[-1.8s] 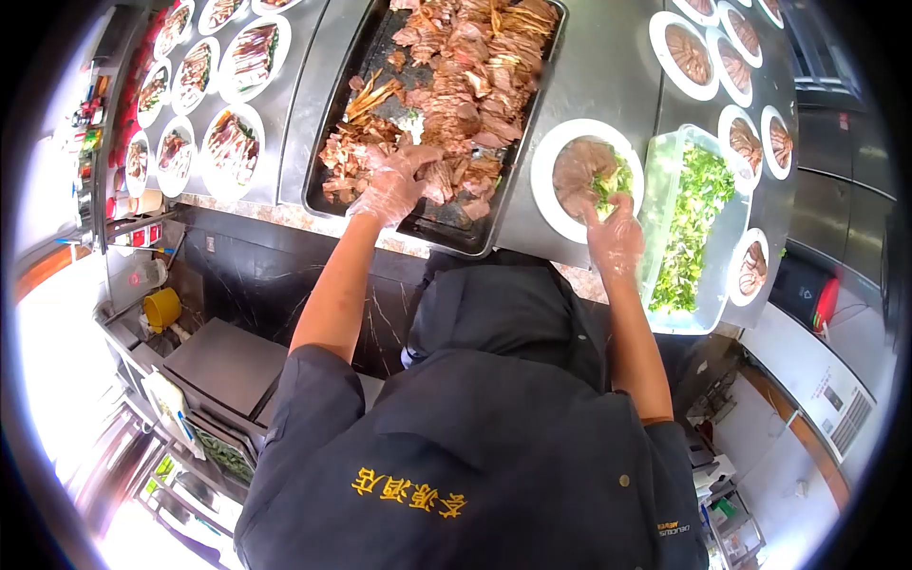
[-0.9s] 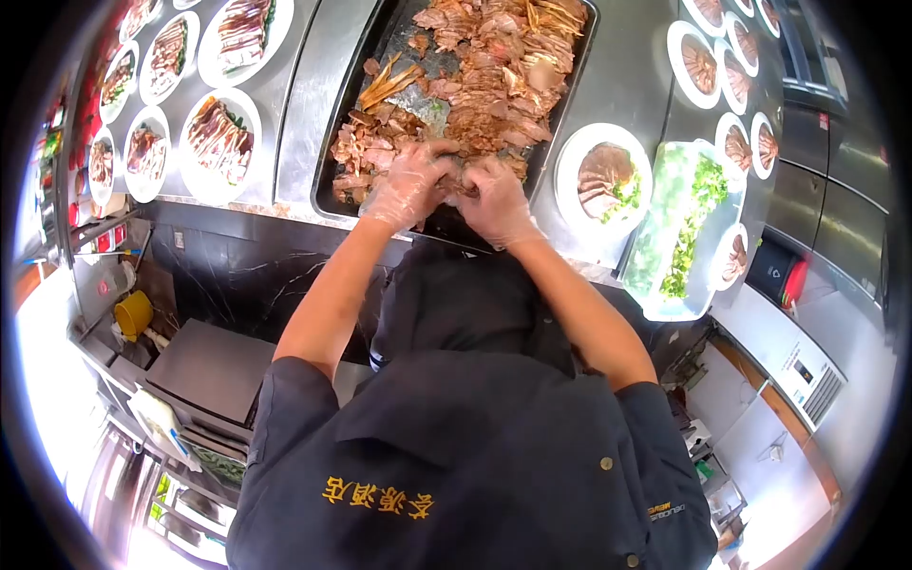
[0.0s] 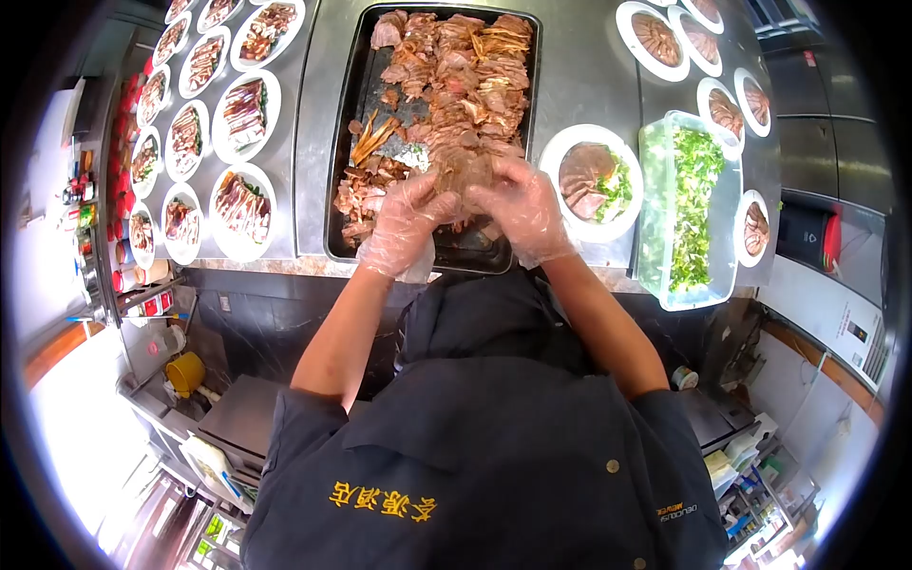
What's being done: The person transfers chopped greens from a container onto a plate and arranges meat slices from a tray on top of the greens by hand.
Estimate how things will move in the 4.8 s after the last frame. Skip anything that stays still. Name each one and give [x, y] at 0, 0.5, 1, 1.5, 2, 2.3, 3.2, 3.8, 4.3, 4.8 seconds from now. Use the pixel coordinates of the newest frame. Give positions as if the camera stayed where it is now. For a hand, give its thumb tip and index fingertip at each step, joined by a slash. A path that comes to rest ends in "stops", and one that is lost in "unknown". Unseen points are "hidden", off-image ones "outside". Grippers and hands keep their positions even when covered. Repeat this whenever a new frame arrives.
small stack of meat slices: [462, 177] [482, 173] [480, 193] [525, 200] [553, 193] [549, 178] [523, 207] [547, 199] [586, 206] [599, 234]
thin meat slice: hidden [506, 177] [591, 207] [595, 206] [604, 206] stops
left hand: [453, 195]/[463, 182] [477, 193]/[474, 179] [485, 192]/[484, 189] [523, 190]/[526, 186] [544, 194]/[548, 180] [537, 186]/[542, 169] [502, 214]/[511, 182] [519, 199]/[529, 188] [554, 200]/[556, 185] [587, 236]/[579, 214]
right hand: [472, 191]/[474, 177] [500, 197]/[511, 184] [596, 217]/[598, 206] [610, 213]/[608, 207] [600, 200]/[606, 186] [558, 190]/[569, 172] [547, 219]/[542, 204] [565, 215]/[563, 187] [597, 221]/[590, 191] [605, 243]/[593, 218]

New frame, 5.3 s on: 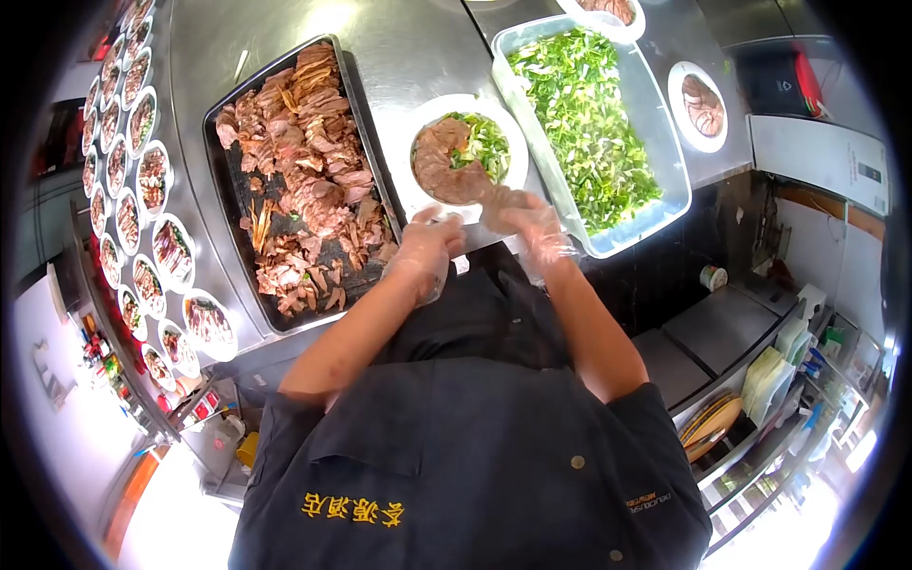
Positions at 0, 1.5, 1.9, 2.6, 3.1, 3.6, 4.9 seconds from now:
small stack of meat slices: [503, 208] [439, 177] [441, 179] [451, 177] [451, 176] [448, 176] [434, 188]
handful of meat scraps: hidden [353, 236] [353, 236] [353, 236] [353, 236] [353, 236] [369, 264]
left hand: [456, 217]/[444, 211] [416, 177]/[413, 170] [430, 182]/[426, 167] [435, 188]/[429, 180] [435, 186]/[426, 183] [435, 185]/[426, 189] [372, 262]/[371, 237]
right hand: [501, 217]/[496, 201] [444, 180]/[453, 163] [454, 182]/[457, 160] [467, 178]/[473, 163] [461, 181]/[468, 163] [461, 181]/[467, 162] [412, 238]/[404, 233]

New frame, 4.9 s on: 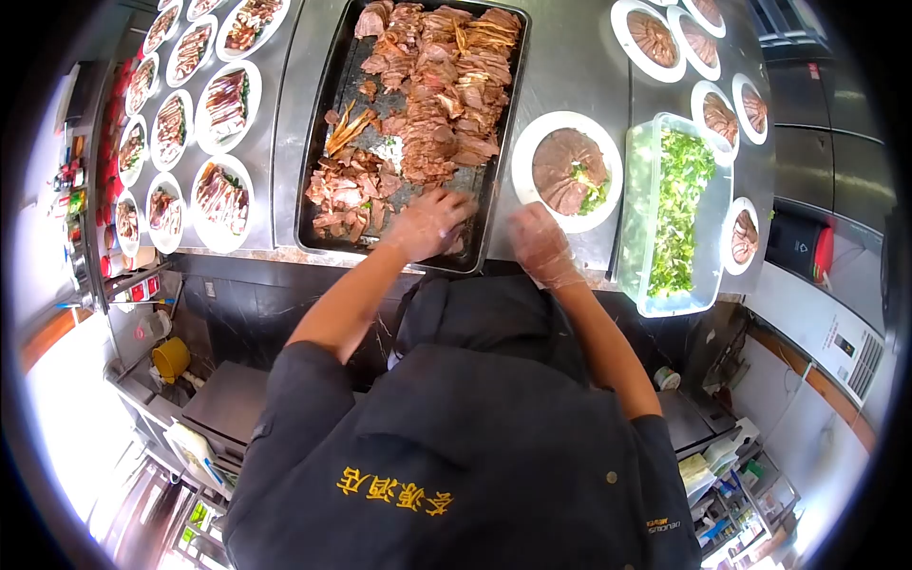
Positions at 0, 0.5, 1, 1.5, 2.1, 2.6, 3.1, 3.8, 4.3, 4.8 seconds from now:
handful of meat scraps: [450, 228] [380, 204] [379, 210] [393, 211] [393, 211] [393, 211] hidden hidden hidden hidden
small meat slice: hidden hidden [369, 182] [477, 211] [573, 205] [557, 206] [559, 208] hidden hidden hidden
bunch of meat slices with tendon: hidden hidden hidden hidden hidden hidden [476, 147] [471, 150] [473, 144] [439, 161]
left hand: [457, 228]/[470, 205] [385, 186]/[380, 167] [382, 186]/[385, 165] [391, 197]/[390, 179] [540, 220]/[551, 209] [541, 214]/[540, 210] [452, 163]/[442, 122] [402, 153]/[389, 144] [375, 231]/[369, 209] [415, 191]/[404, 155]
right hand: [517, 227]/[514, 218] [521, 240]/[520, 227] [481, 222]/[483, 199] [487, 214]/[487, 202] [576, 209]/[582, 205] [564, 212]/[566, 212] [582, 224]/[581, 217] [488, 169]/[487, 155] [471, 146]/[476, 138] [455, 165]/[480, 157]

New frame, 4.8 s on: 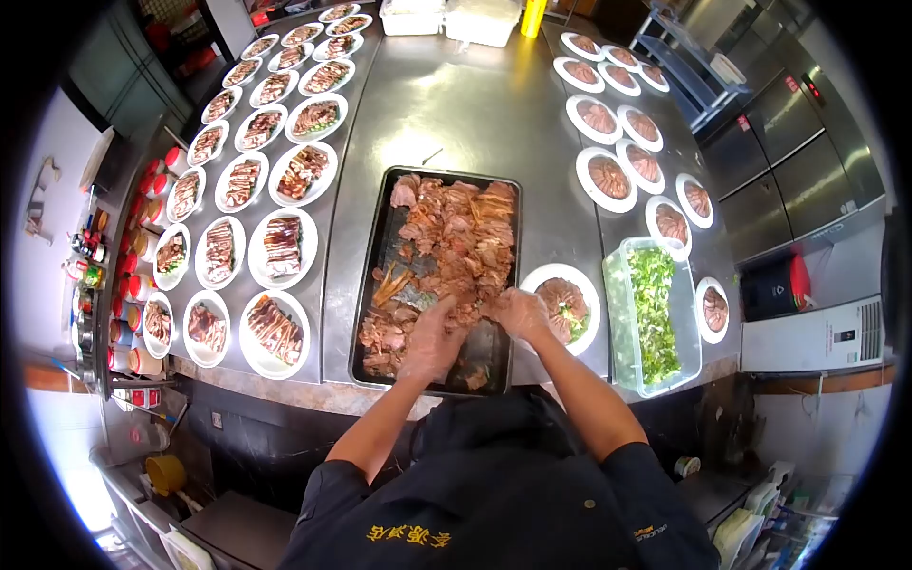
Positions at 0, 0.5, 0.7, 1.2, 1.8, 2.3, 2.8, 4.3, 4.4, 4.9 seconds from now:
bunch of meat slices with tendon: [475, 308] [496, 300] [503, 302] [534, 334] [522, 305] [507, 309] [544, 325] [513, 341] [515, 339] [507, 333]
left hand: [464, 330]/[454, 303] [506, 302]/[513, 287] [522, 316]/[522, 299] [561, 346]/[559, 337] [520, 317]/[516, 292] [523, 325]/[514, 305] [563, 339]/[549, 317] [523, 332]/[519, 325] [528, 336]/[522, 322] [515, 345]/[510, 317]
right hand: [488, 310]/[503, 303] [522, 297]/[524, 275] [517, 312]/[519, 282] [549, 317]/[541, 305] [588, 279]/[569, 271] [541, 301]/[538, 287] [577, 327]/[577, 315] [568, 308]/[573, 301] [558, 315]/[562, 305] [533, 314]/[528, 304]

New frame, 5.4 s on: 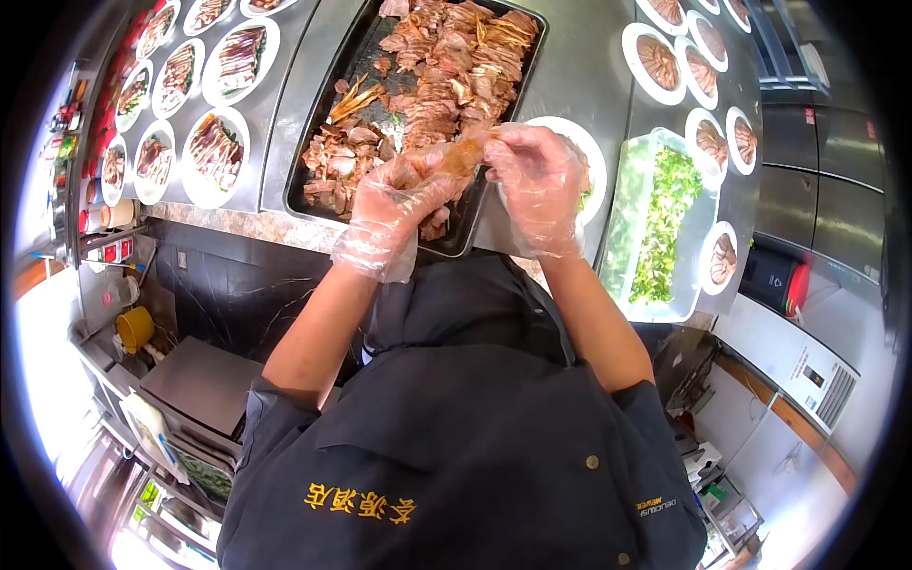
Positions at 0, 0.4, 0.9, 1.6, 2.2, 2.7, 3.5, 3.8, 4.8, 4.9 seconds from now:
bunch of meat slices with tendon: [446, 167] [400, 176] [373, 166] [443, 158] [434, 153] [423, 167] [380, 193] [391, 184] [455, 150] [456, 148]
left hand: [449, 182]/[450, 158] [394, 184]/[398, 162] [372, 182]/[371, 127] [440, 188]/[436, 153] [428, 178]/[437, 160] [417, 169]/[429, 156] [390, 198]/[381, 177] [404, 200]/[396, 166] [440, 173]/[451, 163] [444, 173]/[453, 159]
right hand: [489, 149]/[496, 136] [425, 180]/[425, 146] [391, 180]/[391, 150] [463, 171]/[467, 142] [447, 183]/[454, 153] [434, 185]/[433, 171] [442, 193]/[435, 177] [452, 190]/[449, 180] [472, 164]/[475, 136] [470, 166]/[474, 140]

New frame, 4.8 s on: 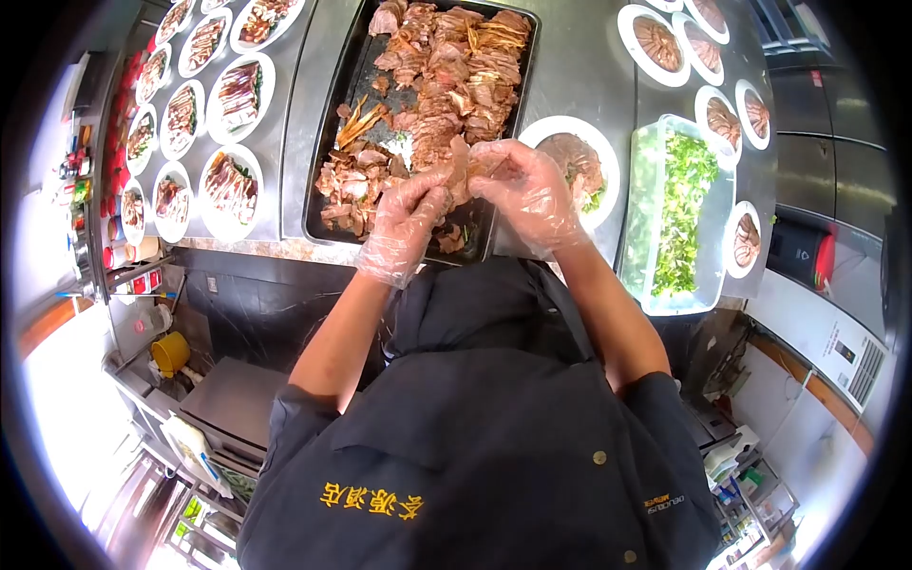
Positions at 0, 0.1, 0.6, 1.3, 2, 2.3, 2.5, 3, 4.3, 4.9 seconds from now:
white plate of meat and greens: [570, 171] [570, 171] [570, 171] [570, 171] [570, 171] [570, 171] [570, 171] [570, 171] [592, 177] [591, 171]
bunch of meat slices with tendon: [456, 171] [457, 170] [459, 176] [429, 200] [434, 188] [437, 190] [438, 189] [465, 217] [604, 212] [587, 209]
left hand: [444, 195]/[454, 183] [448, 196]/[456, 179] [454, 206]/[453, 189] [395, 179]/[438, 140] [423, 205]/[443, 133] [436, 219]/[441, 130] [443, 215]/[436, 124] [458, 241]/[483, 159] [552, 158]/[543, 127] [577, 220]/[579, 223]
right hand: [473, 184]/[473, 156] [471, 187]/[473, 159] [472, 183]/[471, 171] [449, 206]/[449, 189] [449, 195]/[458, 173] [452, 198]/[463, 177] [453, 202]/[464, 180] [472, 212]/[471, 194] [607, 214]/[602, 199] [593, 222]/[596, 189]

